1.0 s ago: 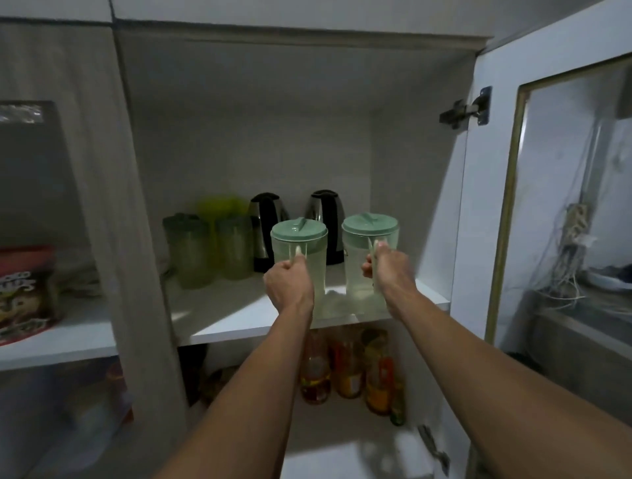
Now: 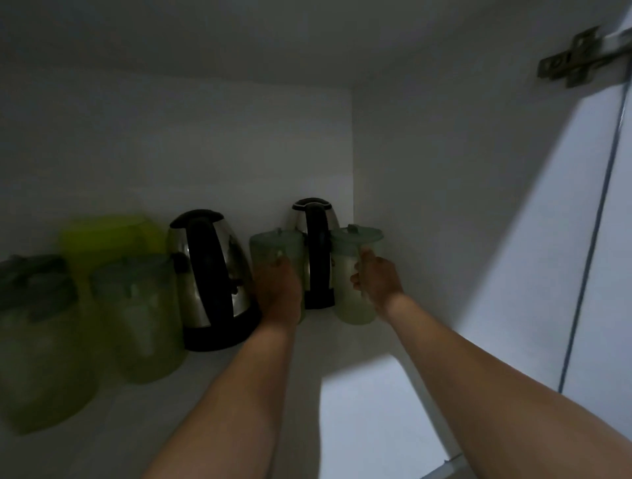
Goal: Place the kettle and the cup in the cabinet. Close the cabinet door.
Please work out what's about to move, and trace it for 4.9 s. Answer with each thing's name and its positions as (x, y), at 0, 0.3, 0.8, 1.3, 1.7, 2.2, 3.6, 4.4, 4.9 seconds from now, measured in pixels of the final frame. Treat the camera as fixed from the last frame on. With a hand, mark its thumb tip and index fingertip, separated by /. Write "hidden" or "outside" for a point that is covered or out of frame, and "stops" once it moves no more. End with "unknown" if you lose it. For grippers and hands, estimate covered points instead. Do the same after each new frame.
wood-framed glass cabinet door: (607, 286) (607, 286) (607, 286) (607, 286) (607, 286) (607, 286) outside (510, 460) (359, 390)
left hand: (278, 255)/(273, 263) (280, 252)/(254, 269) (330, 297)/(293, 318) outside unknown
right hand: (365, 246)/(354, 269) (367, 239)/(371, 270) (424, 283)/(440, 294) (624, 451)/outside unknown

